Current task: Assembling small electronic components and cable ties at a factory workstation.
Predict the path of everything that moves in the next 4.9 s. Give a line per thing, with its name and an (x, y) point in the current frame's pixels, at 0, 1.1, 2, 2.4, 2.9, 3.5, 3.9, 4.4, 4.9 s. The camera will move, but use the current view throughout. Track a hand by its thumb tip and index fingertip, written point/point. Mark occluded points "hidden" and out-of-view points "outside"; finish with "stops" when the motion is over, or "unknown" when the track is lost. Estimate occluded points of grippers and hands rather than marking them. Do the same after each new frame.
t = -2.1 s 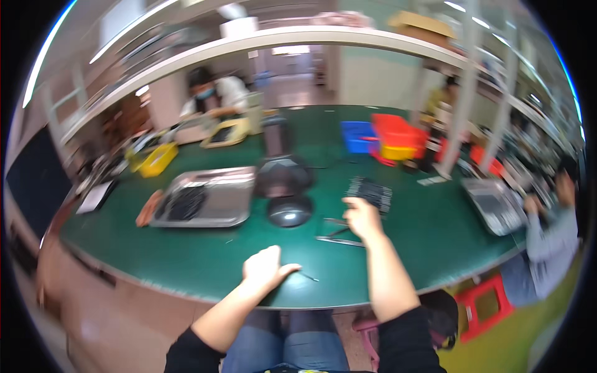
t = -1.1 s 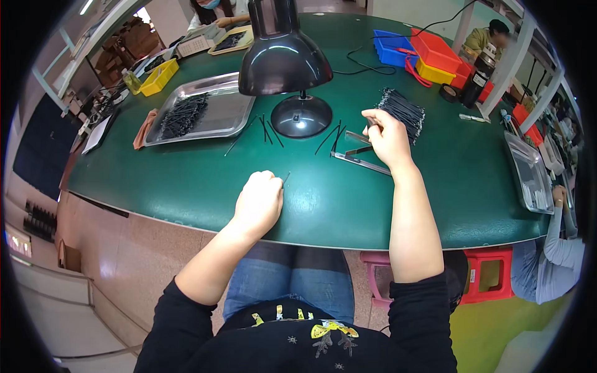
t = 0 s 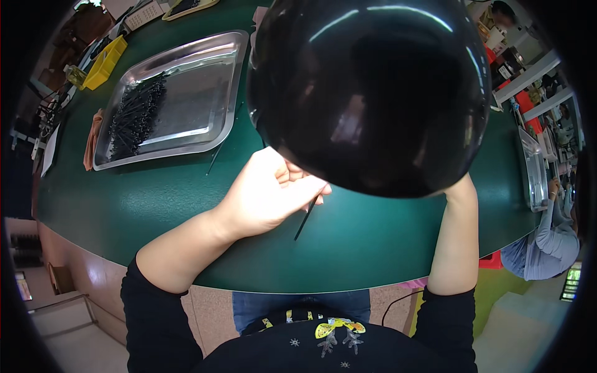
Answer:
single short black wire: (306, 217) hidden (330, 176) (324, 182) (328, 181) (331, 180) (332, 179) (310, 211) (312, 216)
pointed metal thumb pick: hidden hidden (361, 200) (361, 199) (356, 199) (357, 200) (365, 201) (357, 200) (412, 149)
left hand: (321, 184)/(327, 186) (310, 206)/(304, 210) (322, 186)/(323, 175) (326, 193)/(325, 180) (326, 192)/(324, 181) (325, 185)/(323, 177) (325, 187)/(328, 177) (325, 184)/(329, 174) (326, 189)/(340, 192)
right hand: (419, 143)/(410, 121) (363, 172)/(367, 137) (363, 211)/(351, 194) (365, 202)/(356, 188) (362, 204)/(354, 190) (366, 198)/(352, 177) (372, 199)/(368, 193) (362, 204)/(352, 196) (358, 188)/(351, 170)

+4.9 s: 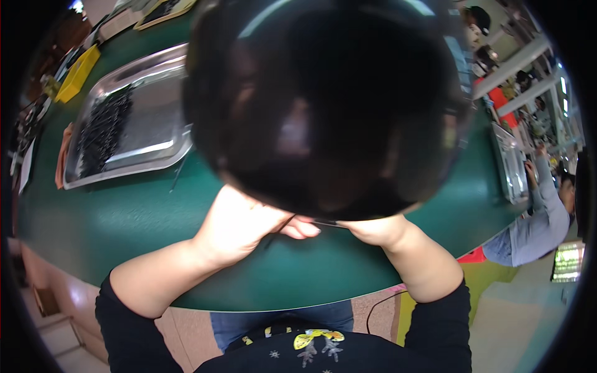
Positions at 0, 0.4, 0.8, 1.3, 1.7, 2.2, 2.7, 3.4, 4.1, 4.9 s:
silver utility knife: (326, 224) (342, 224) stops
pointed metal thumb pick: (381, 154) (411, 121) (363, 152) (367, 141) (357, 136) hidden hidden hidden hidden (358, 133)
pair of short black wires: hidden hidden (321, 168) (332, 129) hidden hidden hidden hidden hidden (191, 91)
small bunch of black wires: (224, 143) (224, 143) (224, 143) (224, 143) (224, 143) (224, 143) (224, 143) hidden hidden (215, 176)
left hand: (291, 204)/(306, 206) (278, 199)/(281, 187) (270, 176)/(266, 171) (339, 157)/(317, 149) (275, 162)/(272, 152) (139, 73)/(148, 69) (155, 86)/(158, 72) (249, 169)/(226, 137) (195, 163)/(200, 158) (202, 194)/(199, 186)
right hand: (324, 200)/(315, 182) (416, 121)/(410, 104) (371, 151)/(362, 135) (378, 148)/(373, 141) (368, 145)/(362, 135) (348, 144)/(344, 133) (345, 138)/(343, 128) (349, 142)/(349, 131) (347, 142)/(347, 130) (365, 140)/(360, 129)

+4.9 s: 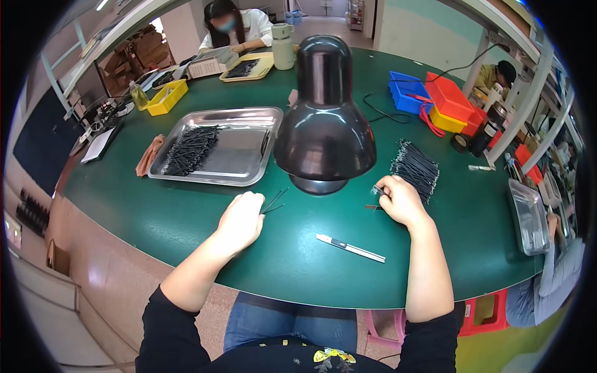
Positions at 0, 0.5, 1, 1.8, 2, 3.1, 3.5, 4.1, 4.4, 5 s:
silver utility knife: (351, 248) (351, 248) (351, 248) (351, 248) (351, 248) (351, 248) (351, 248) (343, 248) (380, 228) (398, 219)
pointed metal thumb pick: (379, 191) (380, 192) (380, 192) (379, 192) (381, 191) (383, 192) (384, 191) (394, 202) (399, 208) (409, 220)
small bunch of black wires: (271, 203) (272, 204) (268, 218) (269, 192) (249, 188) (239, 180) (231, 177) stops
left hand: (260, 213)/(259, 207) (264, 212)/(250, 188) (254, 231)/(253, 220) (260, 205)/(256, 201) (253, 191)/(260, 181) (238, 175)/(239, 168) (303, 238)/(305, 218) (305, 258)/(312, 208) (314, 253)/(323, 206) (347, 313)/(376, 272)
right hand: (383, 197)/(381, 189) (386, 197)/(384, 189) (387, 197)/(384, 189) (387, 196)/(383, 188) (386, 197)/(383, 189) (389, 198)/(385, 189) (390, 197)/(386, 188) (353, 255)/(347, 238) (390, 237)/(390, 226) (409, 222)/(406, 215)

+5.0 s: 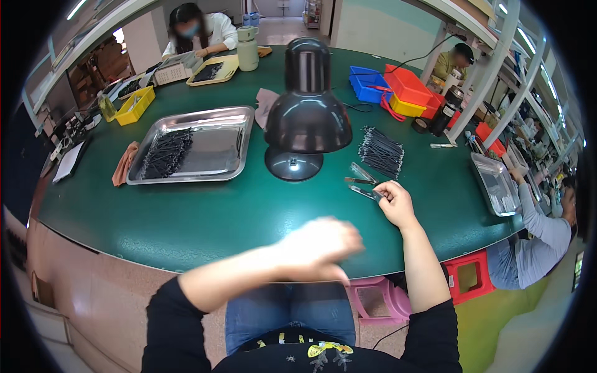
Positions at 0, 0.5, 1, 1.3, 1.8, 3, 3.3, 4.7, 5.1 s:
silver utility knife: (371, 195) (359, 192) (357, 186) (368, 193) stops
pointed metal thumb pick: (381, 195) (360, 198) hidden hidden hidden (328, 203) stops
left hand: (343, 284)/(361, 242) (365, 339)/(384, 324) (311, 276)/(332, 234) (326, 290)/(344, 270) (287, 241)/(291, 216) (211, 181)/(215, 174) (156, 158)/(155, 151) (162, 166)/(172, 152) (158, 169)/(163, 153)
right hand: (381, 197)/(378, 191) (364, 200)/(364, 191) (354, 194)/(351, 185) (310, 180)/(306, 171) (320, 192)/(309, 180) (338, 201)/(317, 196) stops

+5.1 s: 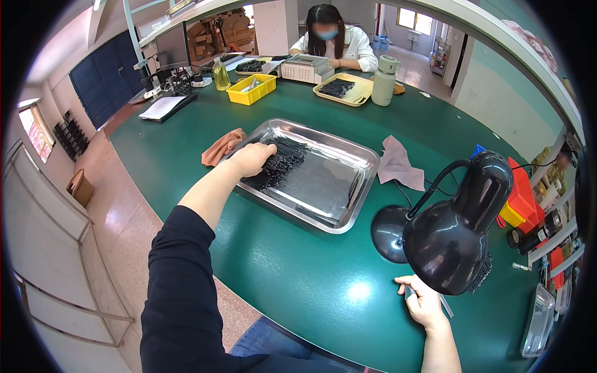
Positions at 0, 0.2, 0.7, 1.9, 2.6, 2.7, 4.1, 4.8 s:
pointed metal thumb pick: (409, 291) (408, 291) hidden (419, 285) (369, 312) (363, 311) (369, 298) (375, 294)
thick bundle of black wires: (271, 164) (270, 162) (287, 171) (383, 290) (373, 274) (371, 274) (377, 278) (384, 280)
left hand: (257, 168)/(269, 155) (255, 163)/(265, 154) (290, 181)/(291, 170) (393, 306)/(394, 294) (387, 284)/(388, 278) (386, 281)/(385, 276) (395, 274)/(392, 273) (391, 246)/(400, 259)
right hand: (415, 293)/(401, 282) (415, 292)/(400, 280) (411, 290)/(403, 272) (416, 280)/(410, 276) (363, 310)/(380, 272) (357, 310)/(373, 271) (365, 294)/(352, 295) (373, 289)/(357, 290)

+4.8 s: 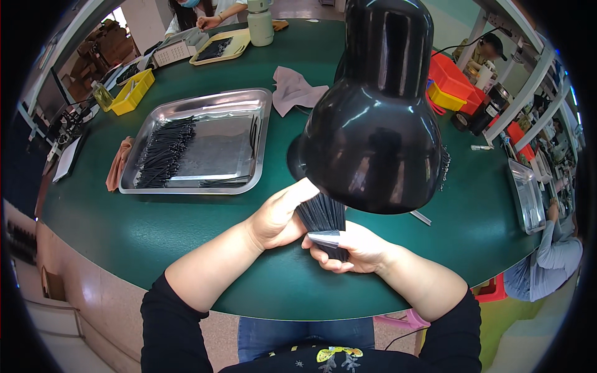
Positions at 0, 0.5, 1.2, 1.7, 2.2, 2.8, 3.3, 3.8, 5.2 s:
pointed metal thumb pick: (325, 239) (316, 251) (331, 228) hidden hidden hidden hidden hidden hidden
thick bundle of black wires: (324, 220) (319, 222) (334, 212) (305, 205) (298, 199) (303, 201) (307, 209) (293, 199) (308, 225)
left hand: (311, 178)/(332, 187) (338, 213)/(331, 204) (299, 178)/(339, 174) (328, 196)/(326, 193) (320, 195)/(317, 192) (328, 205)/(323, 194) (331, 207)/(324, 198) (319, 196)/(316, 199) (340, 239)/(336, 246)
right hand: (318, 235)/(302, 244) (310, 247)/(304, 258) (324, 224)/(321, 239) (381, 166)/(367, 165) (369, 177)/(361, 168) (363, 182)/(357, 176) (364, 183)/(359, 163) (361, 182)/(358, 161) (350, 223)/(359, 178)

